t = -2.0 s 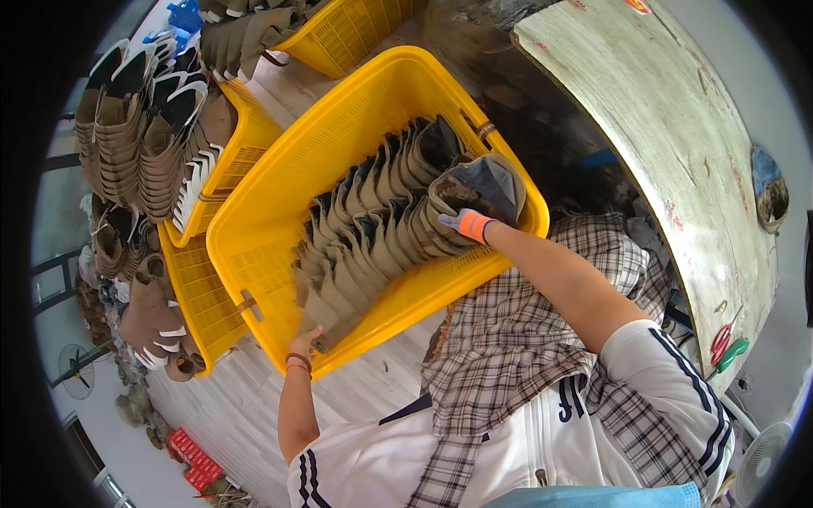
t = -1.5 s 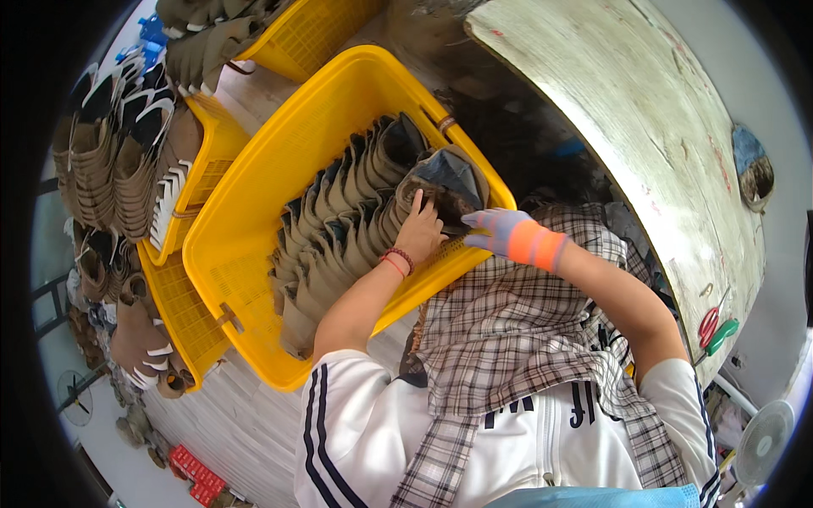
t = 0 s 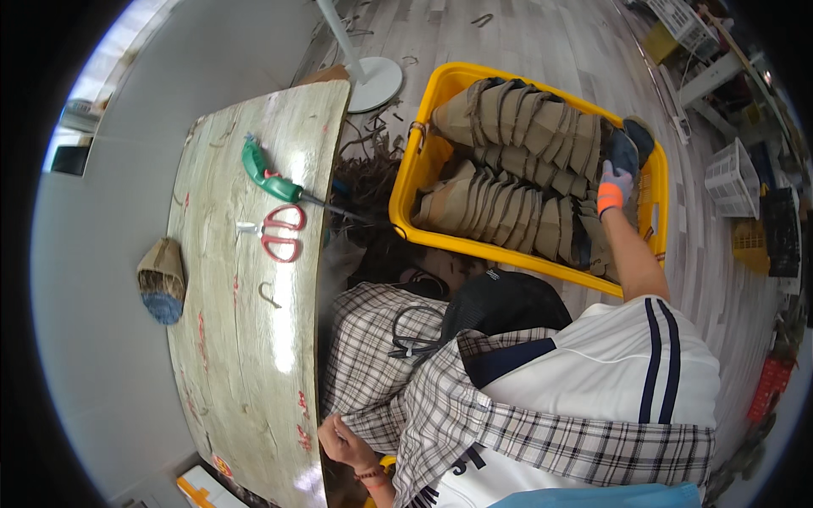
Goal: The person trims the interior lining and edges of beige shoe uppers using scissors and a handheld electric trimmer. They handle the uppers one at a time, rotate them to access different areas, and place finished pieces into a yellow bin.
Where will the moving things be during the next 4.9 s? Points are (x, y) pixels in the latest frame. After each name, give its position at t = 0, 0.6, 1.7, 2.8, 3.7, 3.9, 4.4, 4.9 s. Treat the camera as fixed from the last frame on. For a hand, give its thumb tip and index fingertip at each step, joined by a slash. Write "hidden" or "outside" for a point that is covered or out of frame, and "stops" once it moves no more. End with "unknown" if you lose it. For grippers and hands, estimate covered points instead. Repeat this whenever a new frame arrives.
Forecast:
stack of beige shoe uppers: (533, 127) (535, 129) (522, 137) (182, 301) (139, 292) stops
stack of beige shoe uppers: (508, 216) (508, 216) (508, 216) (508, 216) (495, 200) (495, 203) (515, 143) (196, 277)
left hand: (336, 419)/(337, 417) (406, 155)/(411, 147) (447, 141)/(443, 132) (200, 426)/(204, 423) (433, 199)/(409, 192) (435, 208)/(413, 199) (450, 174)/(428, 152) (259, 446)/(235, 442)
right hand: (601, 162)/(610, 169) (582, 138)/(572, 138) (596, 172)/(586, 164) (329, 208)/(318, 193) (544, 198)/(547, 209) (536, 203)/(537, 212) (577, 186)/(567, 176) (254, 210)/(245, 214)

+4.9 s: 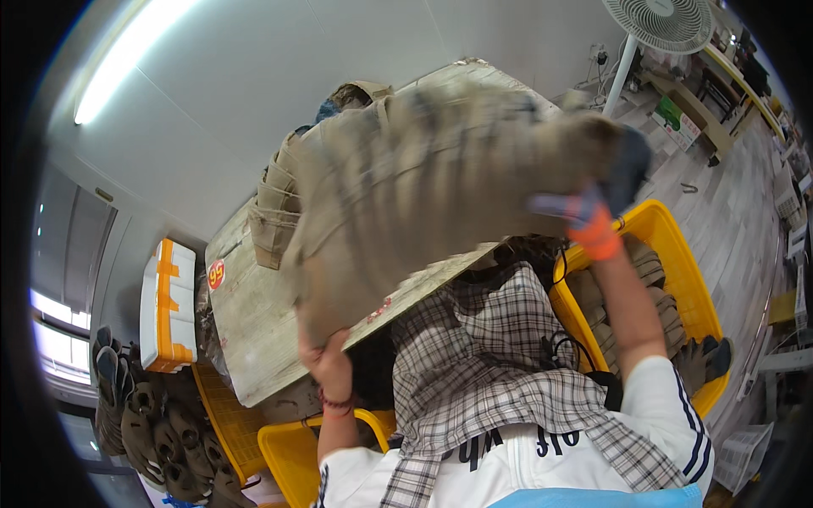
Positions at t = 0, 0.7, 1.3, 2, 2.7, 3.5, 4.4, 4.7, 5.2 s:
green electric trimmer: (516, 140) (516, 140) (516, 140) (516, 140) (516, 140) (516, 140) (516, 140) (565, 158) (596, 166)
stack of beige shoe uppers: (445, 178) (341, 216) stops
stack of beige shoe uppers: (642, 286) (642, 286) (653, 285) (658, 287) (660, 288) (594, 159) (273, 125) (265, 133) (265, 133)
left hand: (345, 331)/(324, 307) (258, 325)/(252, 317) (551, 245)/(557, 238) (642, 234)/(646, 216) (644, 258)/(637, 244) (464, 265)/(463, 249) (206, 215)/(211, 231) (214, 204)/(212, 231) (216, 219)/(221, 237)
right hand: (559, 201)/(542, 193) (545, 223)/(547, 199) (686, 331)/(685, 325) (670, 333)/(667, 344) (675, 328)/(669, 329) (684, 231)/(686, 200) (448, 52)/(445, 53) (558, 184)/(577, 166) (586, 174)/(591, 176)

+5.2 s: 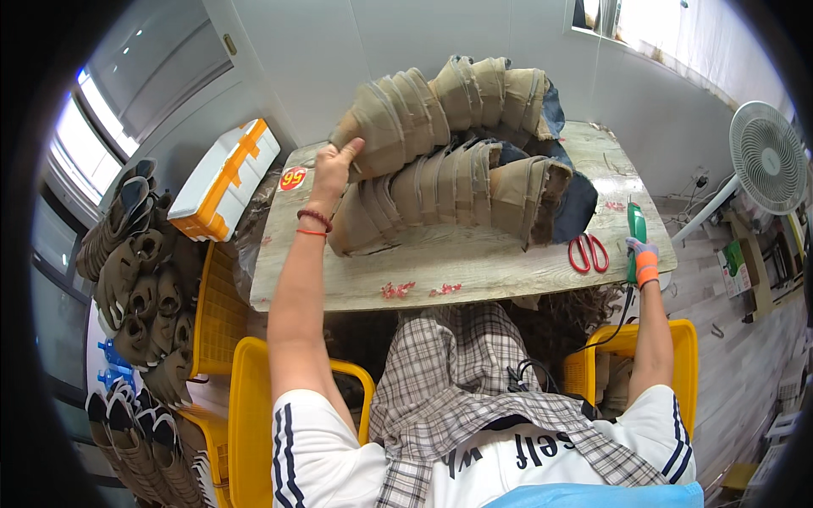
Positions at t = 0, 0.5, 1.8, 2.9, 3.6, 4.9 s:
green electric trimmer: (636, 232) (633, 254) (486, 343) (442, 321) (440, 301) (517, 275)
beige shoe upper: (358, 140) (283, 181) (384, 317) (338, 284) (339, 267) (273, 268)
beige shoe upper: hidden (355, 141) (355, 141) (355, 141) (355, 141) (343, 118)
left hand: (360, 140)/(354, 156) (242, 204)/(253, 185) (317, 324)/(328, 311) (364, 341)/(349, 315) (386, 346)/(392, 324) (344, 117)/(341, 111)
right hand: (628, 235)/(631, 238) (622, 277)/(629, 270) (496, 368)/(510, 333) (442, 365)/(456, 323) (437, 343)/(453, 317) (508, 301)/(524, 291)

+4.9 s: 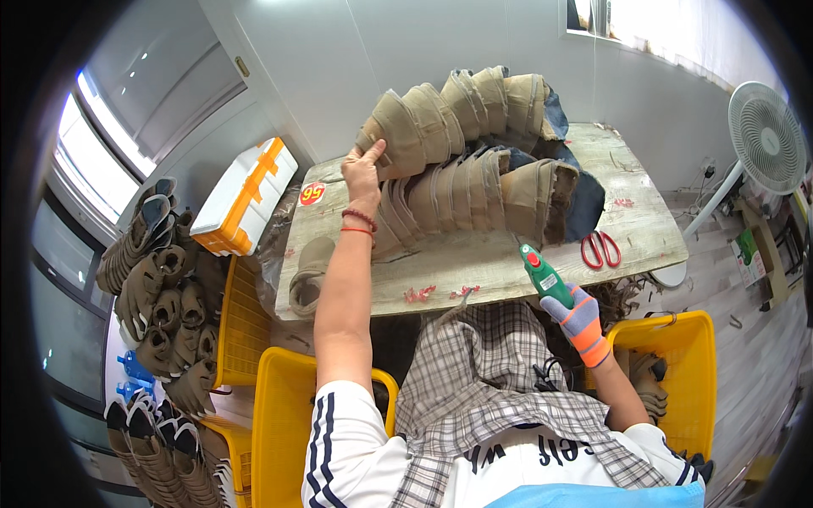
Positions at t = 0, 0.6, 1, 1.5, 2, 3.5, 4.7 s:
green electric trimmer: (547, 279) (514, 303) (533, 311) (520, 325) (503, 332) (498, 288) (562, 276)
beige shoe upper: (385, 140) (361, 274) (401, 282) (411, 291) (408, 304) (403, 266) (325, 215)
left hand: (382, 139)/(378, 133) (293, 282)/(301, 270) (327, 286)/(334, 276) (342, 291)/(350, 282) (332, 321)/(338, 302) (436, 333)/(440, 320) (394, 145)/(393, 152)
right hand: (542, 303)/(554, 294) (521, 329)/(539, 299) (535, 336)/(555, 310) (524, 349)/(541, 316) (508, 354)/(525, 320) (498, 325)/(508, 302) (559, 295)/(565, 293)

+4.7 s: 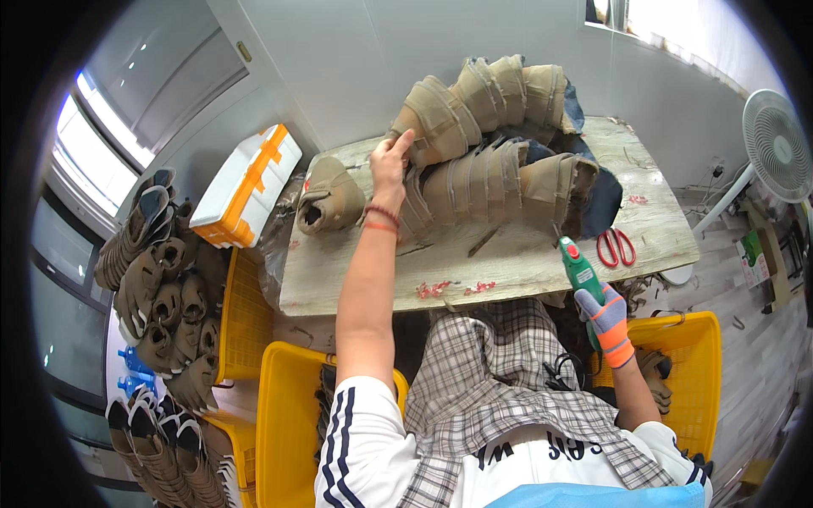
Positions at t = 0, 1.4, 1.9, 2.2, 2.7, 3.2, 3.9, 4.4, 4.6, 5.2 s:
green electric trimmer: (581, 274) (544, 318) (531, 320) (519, 304) (511, 290) (521, 275) (573, 267) (571, 266) (565, 266) (570, 272)
beige shoe upper: (418, 130) (423, 278) (431, 280) (423, 270) (425, 255) (415, 239) (288, 203) (336, 186) stops
beige shoe upper: hidden (436, 124) (436, 124) (436, 124) (436, 124) (436, 124) (436, 124) (436, 124) (442, 119) (416, 198)
left hand: (410, 133)/(408, 140) (355, 261)/(371, 249) (363, 266)/(380, 250) (370, 291)/(376, 258) (430, 303)/(413, 267) (447, 310)/(455, 291) (307, 257)/(297, 240) (390, 150)/(386, 152) (419, 105)/(426, 116) (347, 195)/(358, 180)
right hand: (578, 294)/(582, 291) (547, 346)/(567, 317) (534, 349)/(553, 317) (520, 340)/(539, 305) (507, 332)/(525, 290) (519, 315)/(531, 291) (569, 290)/(574, 283) (566, 288)/(573, 285) (562, 287)/(568, 281) (563, 304)/(589, 278)

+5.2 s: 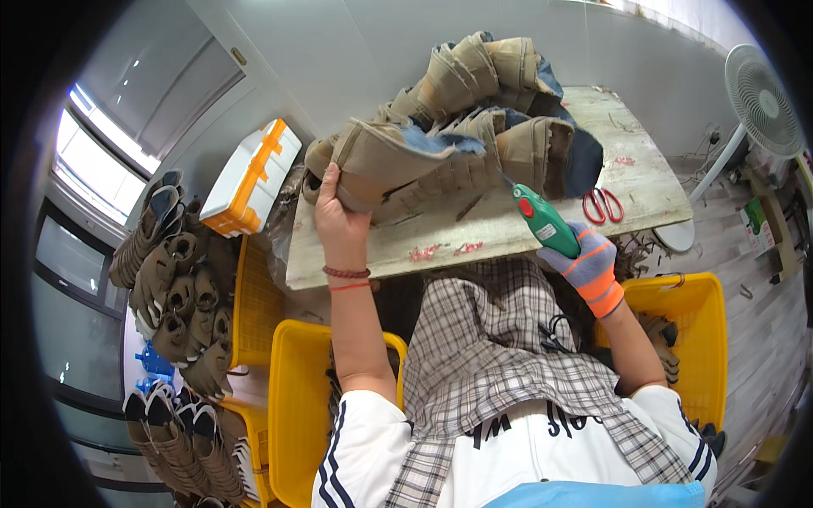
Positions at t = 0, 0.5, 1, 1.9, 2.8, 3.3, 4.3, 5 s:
green electric trimmer: (545, 222) (544, 252) (536, 262) (522, 258) (509, 231) (513, 227) (561, 223) (535, 237)
beige shoe upper: (387, 161) (409, 221) (419, 228) (422, 213) (415, 187) (425, 196) (318, 257) (321, 247)
left hand: (332, 168)/(341, 155) (342, 213)/(362, 197) (362, 212)/(384, 200) (370, 223)/(380, 200) (436, 249)/(435, 236) (451, 271)/(453, 252) (310, 289)/(309, 275) (398, 225)/(391, 220)
right hand: (540, 253)/(565, 227) (545, 282)/(568, 258) (537, 291)/(558, 263) (526, 287)/(546, 254) (507, 269)/(524, 236) (513, 260)/(524, 240) (557, 240)/(562, 240) (532, 261)/(544, 254)

